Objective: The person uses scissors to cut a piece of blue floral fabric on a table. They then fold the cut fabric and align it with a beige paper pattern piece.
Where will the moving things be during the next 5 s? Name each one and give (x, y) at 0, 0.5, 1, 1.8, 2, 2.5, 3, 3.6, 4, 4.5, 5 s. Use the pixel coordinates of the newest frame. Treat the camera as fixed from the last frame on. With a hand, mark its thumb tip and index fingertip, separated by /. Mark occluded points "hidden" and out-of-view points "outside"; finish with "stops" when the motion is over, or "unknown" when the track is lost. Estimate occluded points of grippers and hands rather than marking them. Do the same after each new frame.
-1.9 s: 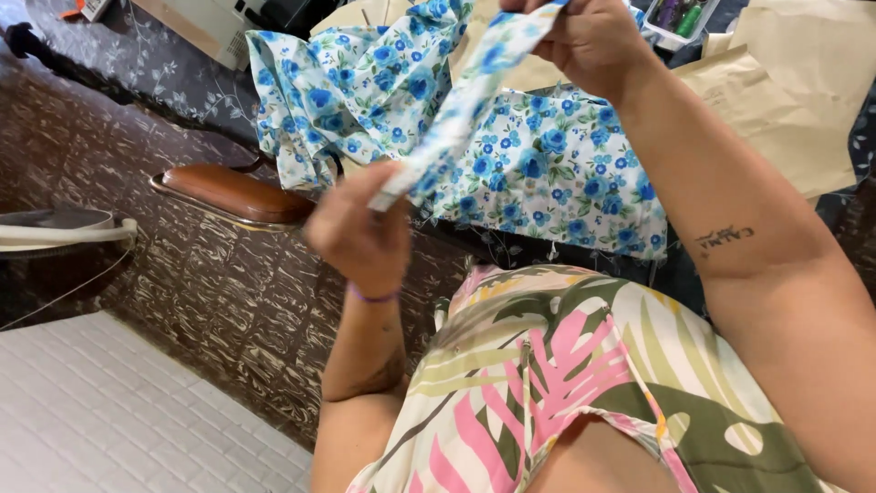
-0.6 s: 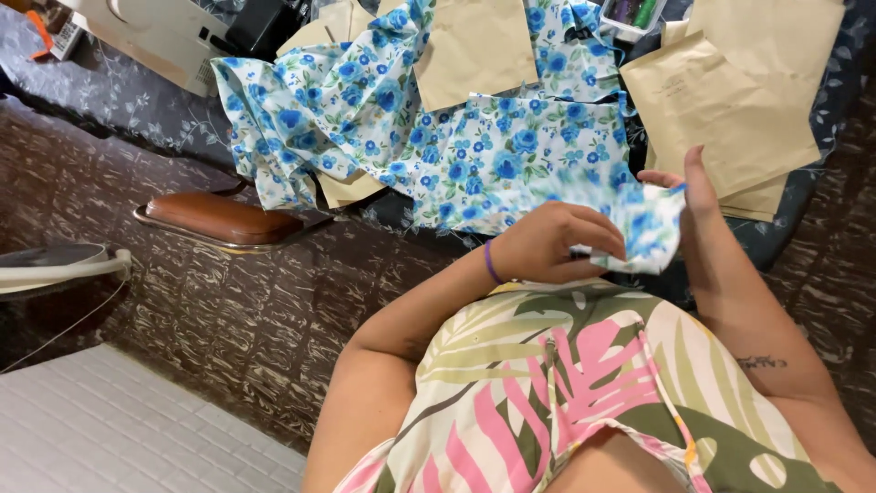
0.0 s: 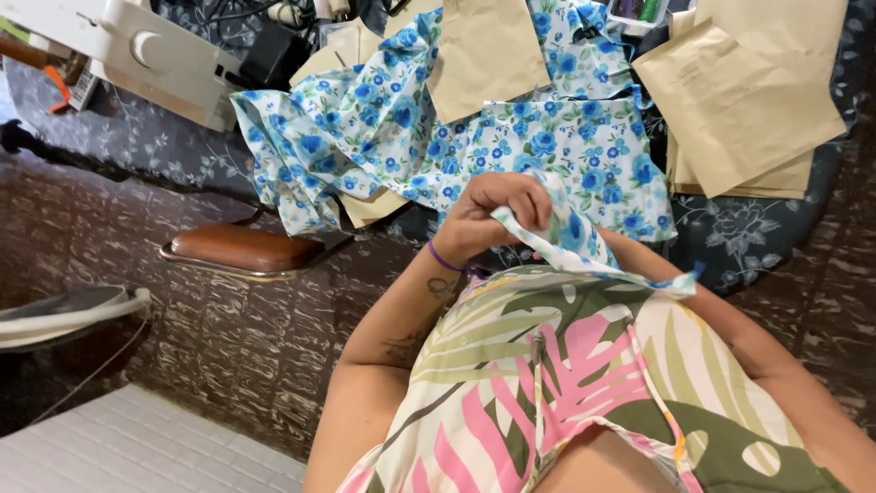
cut piece of blue floral fabric: (575, 240) (570, 177) (571, 153) (570, 112) (560, 153) (539, 157) (545, 159) (546, 157) (543, 154) (542, 150) (534, 122)
left hand: (525, 239)/(530, 233) (441, 128)/(443, 135) (448, 115)/(460, 115) (603, 267)/(633, 237) (579, 272)/(606, 236) (440, 185)/(421, 178) (445, 166)/(432, 165) (445, 170)/(435, 170) (448, 168)/(437, 166) (455, 156)/(446, 154) (452, 119)/(443, 122)
right hand: (565, 222)/(554, 226) (648, 167)/(661, 156) (643, 172)/(660, 157) (505, 112)/(489, 108) (503, 133)/(464, 122) (625, 213)/(649, 196) (629, 223)/(640, 223) (611, 221)/(631, 210) (548, 228)/(549, 205) (540, 213)/(540, 202) (584, 141)/(588, 143)

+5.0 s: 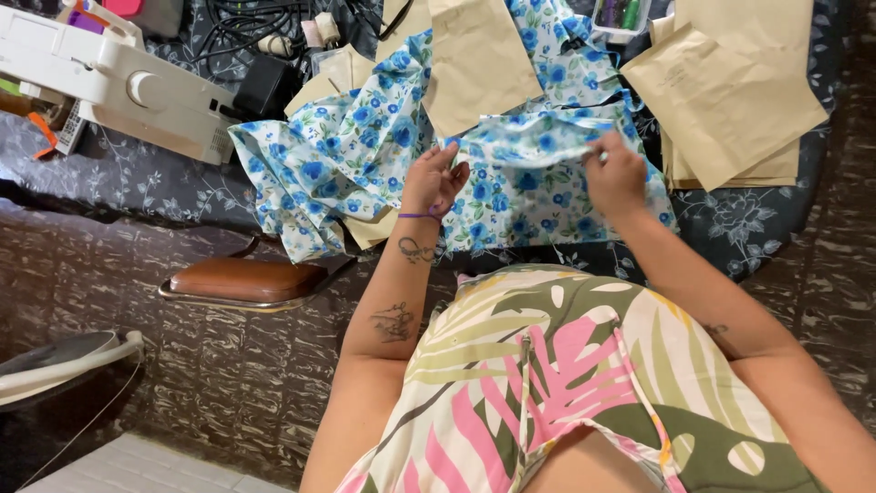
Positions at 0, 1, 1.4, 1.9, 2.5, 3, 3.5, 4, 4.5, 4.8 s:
cut piece of blue floral fabric: (537, 140) (611, 160) (654, 159) (840, 211) (813, 219) (753, 130) (608, 185) (541, 155) (526, 187) (524, 156)
cut piece of blue floral fabric: (547, 203) (547, 203) (547, 203) (547, 203) (639, 142) (606, 176) (471, 196) (406, 210) (447, 237) (447, 234)
left hand: (457, 143)/(448, 146) (586, 179)/(576, 178) (614, 205)/(608, 191) (637, 220)/(640, 189) (636, 214)/(643, 203) (593, 155)/(601, 139) (519, 160)/(529, 136) (512, 170)/(496, 133) (490, 148)/(509, 128) (482, 120)/(504, 97)
right hand: (585, 154)/(590, 156) (609, 213)/(654, 175) (706, 173)/(709, 163) outside (839, 208)/(852, 178) (731, 146)/(737, 163) (536, 182)/(549, 188) (502, 188)/(510, 189) (534, 137)/(548, 112) (531, 120)/(543, 103)

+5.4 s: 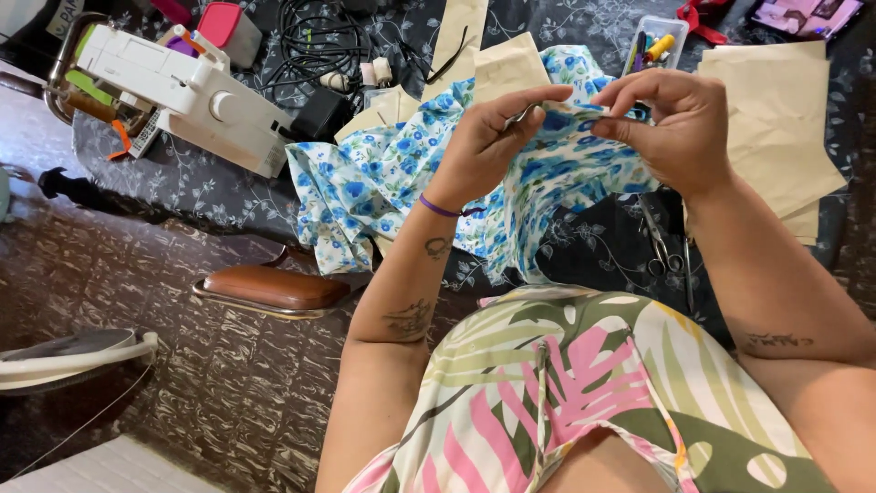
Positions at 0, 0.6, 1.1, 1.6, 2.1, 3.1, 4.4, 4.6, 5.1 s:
cut piece of blue floral fabric: (568, 167) (571, 167) (573, 164) (581, 142) (587, 129) (561, 216) (568, 208) stops
cut piece of blue floral fabric: (527, 203) (538, 196) (541, 195) (544, 181) (551, 169) hidden hidden hidden hidden
left hand: (544, 113)/(570, 93) (550, 111)/(574, 95) (550, 110)/(573, 96) (538, 88)/(563, 73) (524, 65)/(555, 47) (450, 229)/(446, 227) (549, 268)/(558, 241) (563, 288)/(583, 248) (587, 272)/(603, 236)
right hand: (589, 127)/(610, 116) (596, 130)/(619, 110) (612, 134)/(629, 110) (639, 157)/(683, 131) (640, 152)/(649, 130) (593, 158)/(592, 152) (612, 294)/(637, 266) (600, 295)/(623, 267) (601, 264)/(608, 256)

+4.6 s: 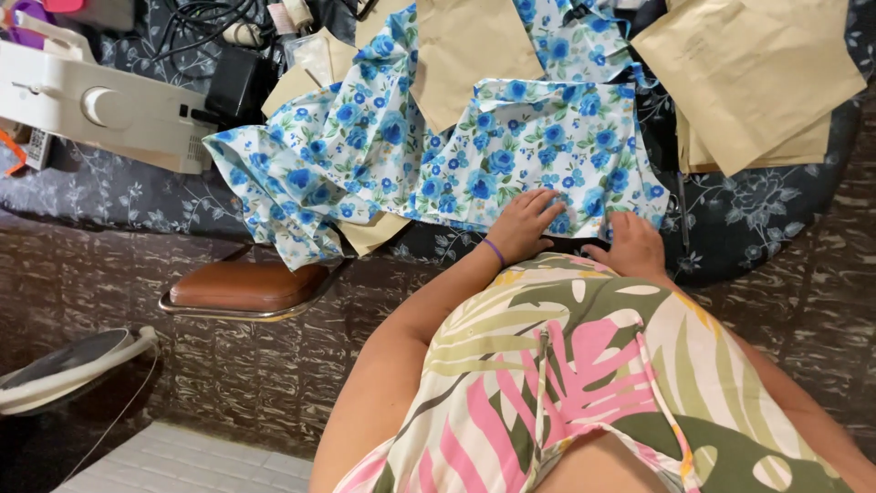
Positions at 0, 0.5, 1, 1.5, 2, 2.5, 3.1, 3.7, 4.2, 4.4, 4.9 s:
left hand: (549, 246)/(566, 203) (573, 228)/(587, 188) (588, 220)/(608, 209) (575, 199)/(580, 197) (545, 196)/(559, 188) (536, 195)/(551, 182) (540, 202)/(551, 186) (541, 195)/(550, 185) (543, 197)/(553, 184) (553, 199)/(561, 184) (594, 226)/(604, 205)
right hand: (588, 249)/(611, 218) (587, 220)/(595, 210) (639, 232)/(677, 220) (638, 225)/(661, 228) (640, 224)/(649, 218) (623, 230)/(633, 212) (601, 240)/(627, 211) (601, 240)/(628, 212) (600, 241)/(628, 213) (605, 239)/(631, 211) (637, 237)/(656, 218)

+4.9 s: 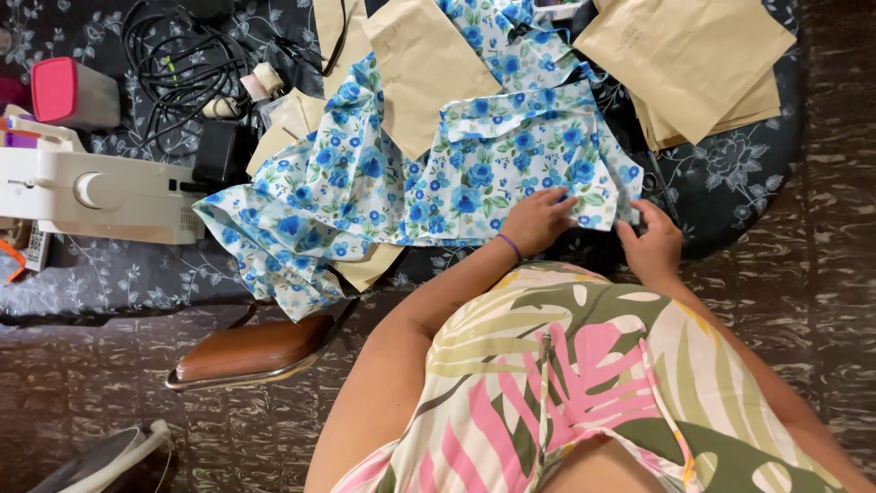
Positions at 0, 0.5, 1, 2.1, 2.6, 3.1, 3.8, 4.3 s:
cut piece of blue floral fabric: (523, 157) (526, 164) (522, 161) (528, 160) (530, 161) (528, 155) (563, 153) (584, 195)
left hand: (576, 221)/(579, 199) (579, 208)/(588, 182) (558, 223)/(548, 176) (525, 200)/(529, 172) (500, 116)/(506, 108) (497, 104)/(524, 104) (498, 107)/(492, 79) (476, 183)/(470, 171)
right hand: (618, 222)/(631, 201) (605, 210)/(623, 193) (610, 204)/(615, 203) (556, 216)/(551, 195) (519, 214)/(527, 192) (546, 236)/(546, 229) (651, 190)/(662, 181) (688, 190)/(705, 179)

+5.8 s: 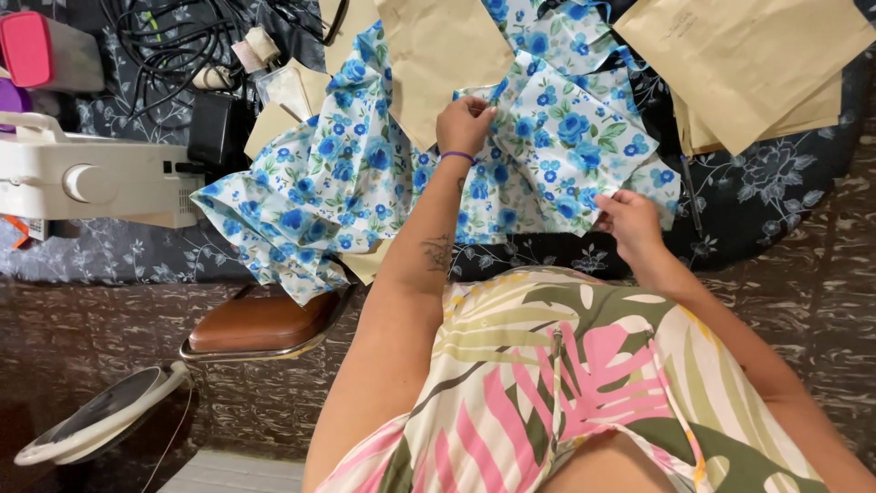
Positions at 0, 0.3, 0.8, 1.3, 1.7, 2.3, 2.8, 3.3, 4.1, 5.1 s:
cut piece of blue floral fabric: (564, 141) (571, 143) (546, 146) (593, 127) (561, 157) (560, 169) (557, 172) (549, 177) (565, 167) (572, 167)
left hand: (496, 111)/(485, 108) (525, 163)/(528, 191) (524, 169)/(509, 174) (496, 182)/(481, 166) (489, 197)/(469, 182) (481, 213)/(457, 195) (473, 224)/(451, 205) (468, 212)/(457, 190) (499, 171)/(501, 113) (506, 175)/(518, 138)
right hand: (597, 195)/(605, 198) (586, 196)/(595, 204) (637, 127)/(614, 141) (631, 179)/(642, 176) (606, 213)/(609, 219) (662, 206)/(662, 218) (634, 215)/(656, 186) (637, 226)/(648, 202) (668, 208)/(694, 184) (733, 145)/(765, 130)

